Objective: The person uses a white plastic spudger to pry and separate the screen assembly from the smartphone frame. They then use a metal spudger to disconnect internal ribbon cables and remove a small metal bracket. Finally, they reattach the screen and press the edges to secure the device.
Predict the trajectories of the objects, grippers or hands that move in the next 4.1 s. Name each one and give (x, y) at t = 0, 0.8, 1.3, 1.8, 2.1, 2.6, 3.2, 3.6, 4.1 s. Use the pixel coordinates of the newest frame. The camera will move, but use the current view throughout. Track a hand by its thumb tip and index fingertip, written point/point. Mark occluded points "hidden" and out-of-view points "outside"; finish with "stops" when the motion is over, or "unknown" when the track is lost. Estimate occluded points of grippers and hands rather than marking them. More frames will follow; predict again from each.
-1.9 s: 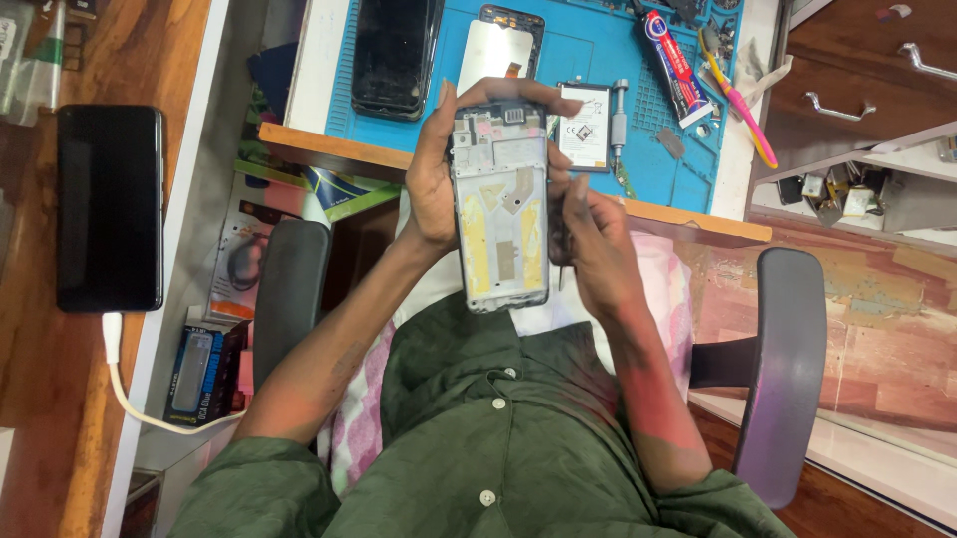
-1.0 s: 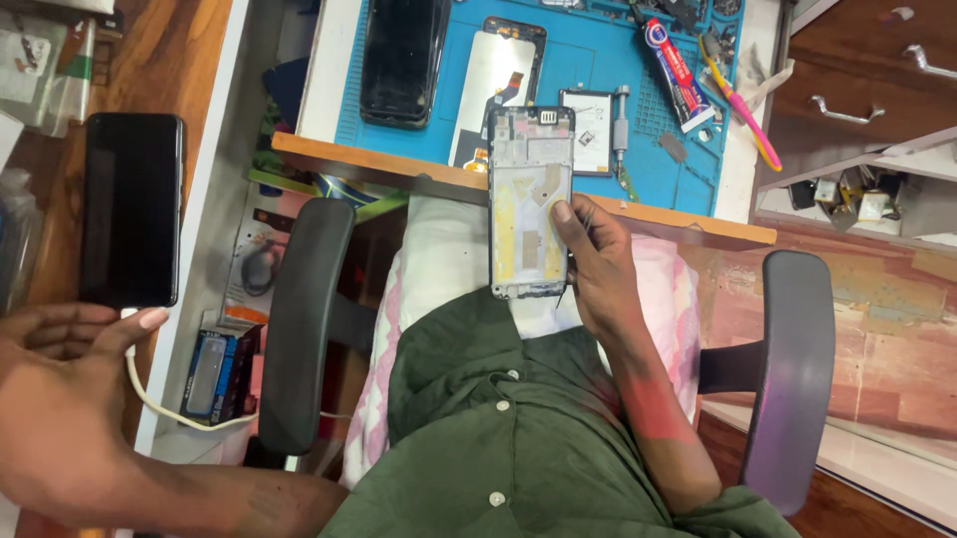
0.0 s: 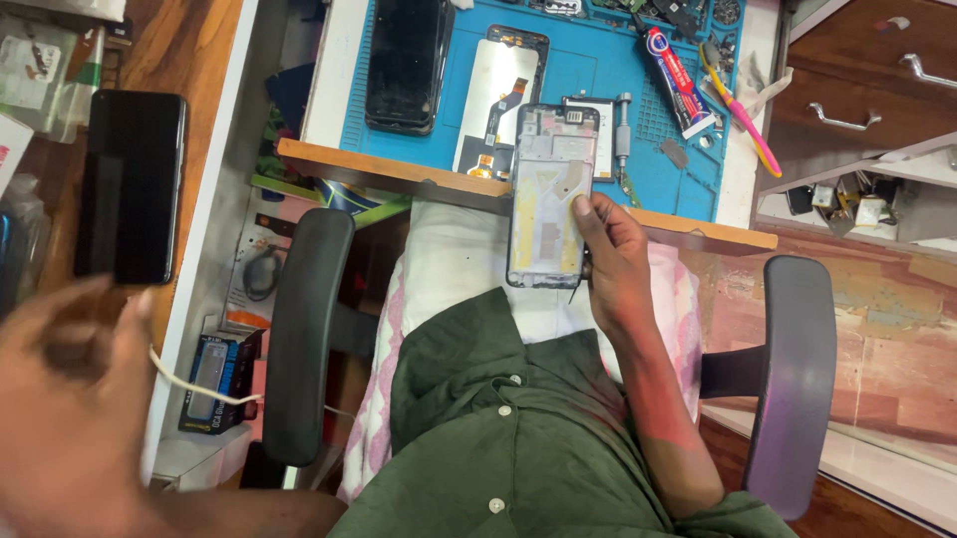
smartphone mid-frame chassis: (552, 196) (517, 155) (478, 169) (470, 166) (435, 149) (484, 193) (493, 222) (534, 224) (541, 214)
thin metal spudger: (576, 284) (625, 260) (674, 101) (634, 141) stops
small dark grey scraper piece: (674, 154) (674, 154) (686, 153) (695, 152) (679, 150) (660, 138) (544, 189) (597, 158) (478, 207)
left hand: (146, 308)/(97, 281) (452, 99)/(533, 98) (415, 109)/(510, 101) (398, 106)/(471, 74) (347, 101)/(401, 48) (420, 138)/(468, 91) (492, 172)/(463, 114) (531, 303)/(522, 128) (540, 269)/(498, 173)
right hand: (584, 206)/(563, 212) (633, 175)/(600, 172) (663, 103)/(671, 86) (679, 158)/(704, 143) (685, 157)/(697, 142) (668, 142)/(647, 154) (543, 188)/(549, 197) (608, 156)/(609, 165) (493, 222)/(490, 195)

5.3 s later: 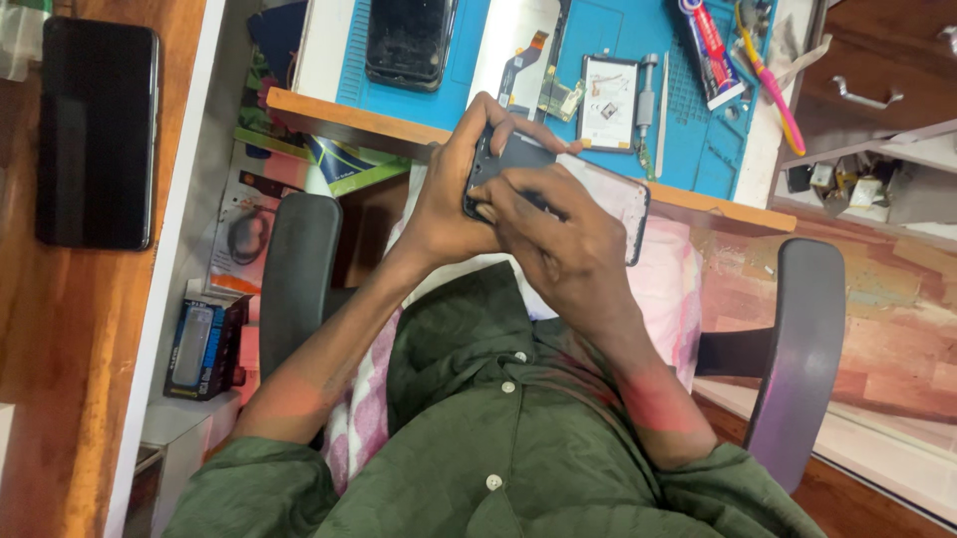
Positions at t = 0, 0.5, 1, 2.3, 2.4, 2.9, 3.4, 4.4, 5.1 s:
smartphone mid-frame chassis: (558, 194) (564, 191) (564, 192) (600, 178) (599, 178) (587, 181) (586, 185) (583, 192) (666, 235)
small dark grey scraper piece: (477, 203) (497, 191) (496, 189) (545, 166) (534, 166) (513, 169) (521, 181) (514, 179) hidden
left hand: (554, 229)/(501, 150) (564, 242)/(517, 146) (566, 238)/(507, 159) (593, 231)/(574, 115) (591, 233)/(572, 108) (580, 225)/(554, 117) (579, 233)/(547, 136) (579, 228)/(542, 136) (648, 219)/(655, 178)
right hand: (498, 220)/(488, 186) (505, 200)/(503, 171) (505, 198)/(505, 172) (551, 177)/(551, 154) (541, 181)/(545, 156) (528, 185)/(531, 160) (530, 192)/(530, 167) (521, 191)/(526, 166) (606, 235)/(613, 211)

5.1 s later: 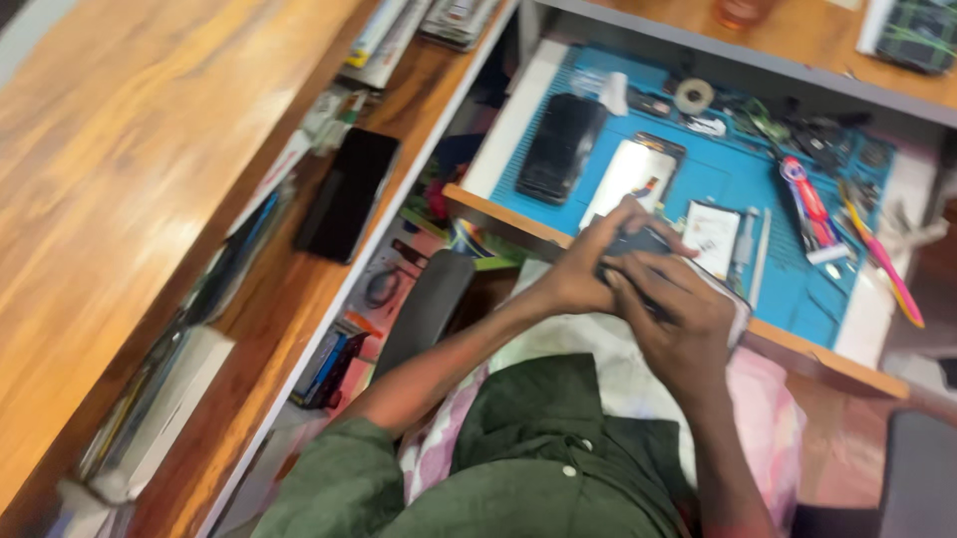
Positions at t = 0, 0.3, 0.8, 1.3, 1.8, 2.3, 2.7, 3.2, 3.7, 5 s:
smartphone mid-frame chassis: (670, 279) (756, 300) (744, 306) (580, 212) stops
small dark grey scraper piece: hidden hidden hidden (561, 198) (523, 196) (510, 216) (519, 197) (533, 196) (513, 215) (519, 200)
left hand: (652, 266)/(657, 229) (739, 335)/(747, 262) (719, 335)/(726, 258) (578, 269)/(565, 148) (577, 265)/(587, 137) (570, 254)/(573, 167) (573, 253)/(576, 155) (577, 255)/(578, 154) (579, 252)/(575, 162) (579, 249)/(571, 161)
right hand: (614, 281)/(619, 259) (729, 276)/(737, 266) (698, 299)/(714, 281) (574, 212)/(577, 186) (534, 208)/(537, 183) (523, 223)/(525, 204) (531, 206)/(536, 185) (541, 208)/(542, 184) (529, 224)/(526, 203) (531, 209)/(534, 190)

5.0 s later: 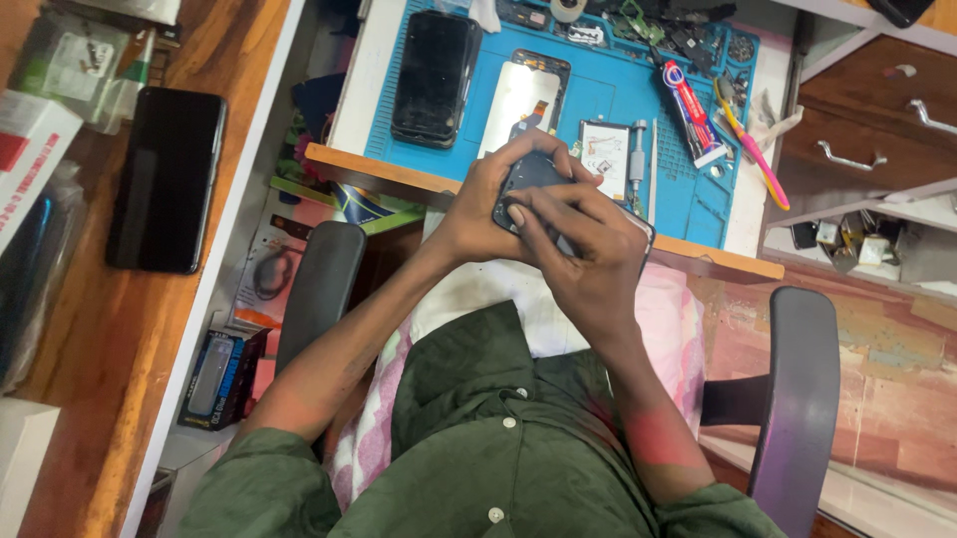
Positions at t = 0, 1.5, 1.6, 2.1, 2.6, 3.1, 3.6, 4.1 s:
smartphone mid-frame chassis: (571, 218) (557, 195) (559, 192) (568, 215) (568, 223) (558, 226) (555, 225) (549, 223)
small dark grey scraper piece: (510, 203) hidden hidden hidden (515, 212) (483, 222) (495, 214) (477, 225)
left hand: (566, 253)/(562, 169) (552, 256)/(572, 149) (552, 256)/(573, 148) (557, 262)/(578, 151) (560, 274)/(579, 154) (547, 248)/(554, 168) (550, 261)/(555, 173) (541, 254)/(539, 174)
right hand: (522, 213)/(525, 194) (509, 208)/(509, 193) (511, 205)/(512, 188) (532, 214)/(538, 187) (521, 225)/(527, 200) (496, 235)/(491, 212) (504, 221)/(507, 200) (494, 236)/(487, 212)

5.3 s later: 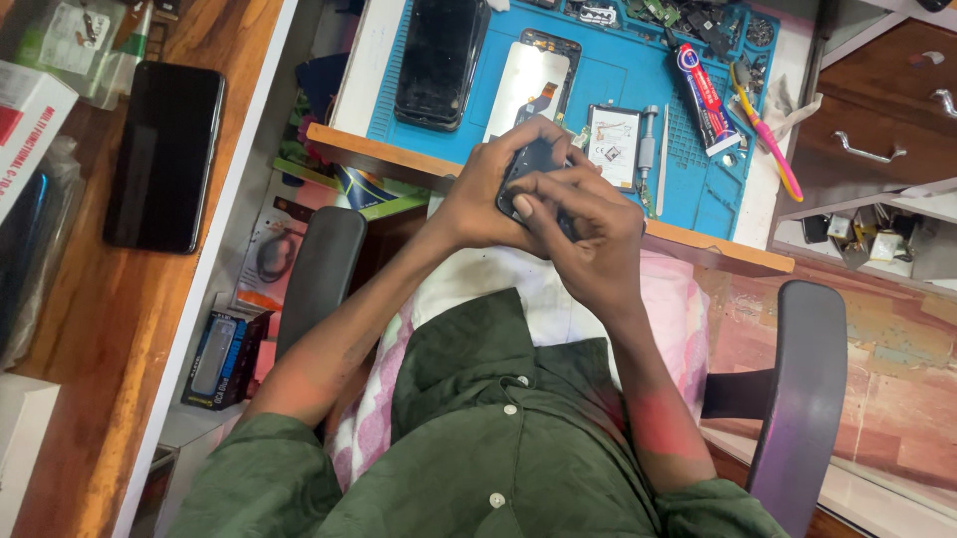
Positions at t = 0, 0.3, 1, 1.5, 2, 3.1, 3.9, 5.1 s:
smartphone mid-frame chassis: (565, 202) (567, 200) (566, 199) (571, 215) (586, 222) (580, 206) (580, 214) (565, 203)
small dark grey scraper piece: (513, 193) (500, 199) (501, 198) hidden hidden (533, 187) (514, 199) (506, 203)
left hand: (563, 241)/(557, 160) (564, 242)/(553, 161) (562, 242)/(563, 153) (571, 264)/(585, 133) (572, 277)/(600, 129) (575, 260)/(602, 120) (569, 246)/(594, 136) (558, 247)/(569, 147)
right hand: (522, 202)/(519, 185) (515, 209)/(514, 188) (514, 207)/(513, 183) (617, 151)/(610, 137) outside/(937, 179) (542, 199)/(547, 175) (525, 215)/(529, 190) (523, 219)/(516, 195)

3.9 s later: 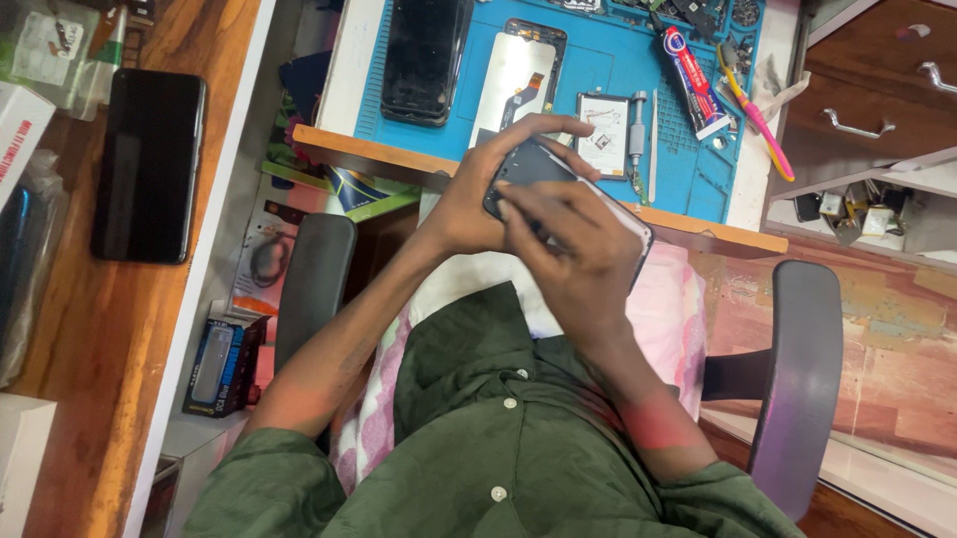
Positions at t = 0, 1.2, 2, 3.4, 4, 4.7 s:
smartphone mid-frame chassis: (568, 209) (552, 198) stops
left hand: (558, 242)/(579, 129) (548, 244)/(554, 140) (553, 244)/(564, 141) (548, 236)/(555, 157) (542, 259)/(576, 142) (547, 256)/(586, 140)
right hand: (512, 213)/(514, 187) (510, 216)/(502, 192) (512, 193)/(512, 171) (506, 194)/(504, 174) (517, 202)/(523, 176) (504, 213)/(506, 190)

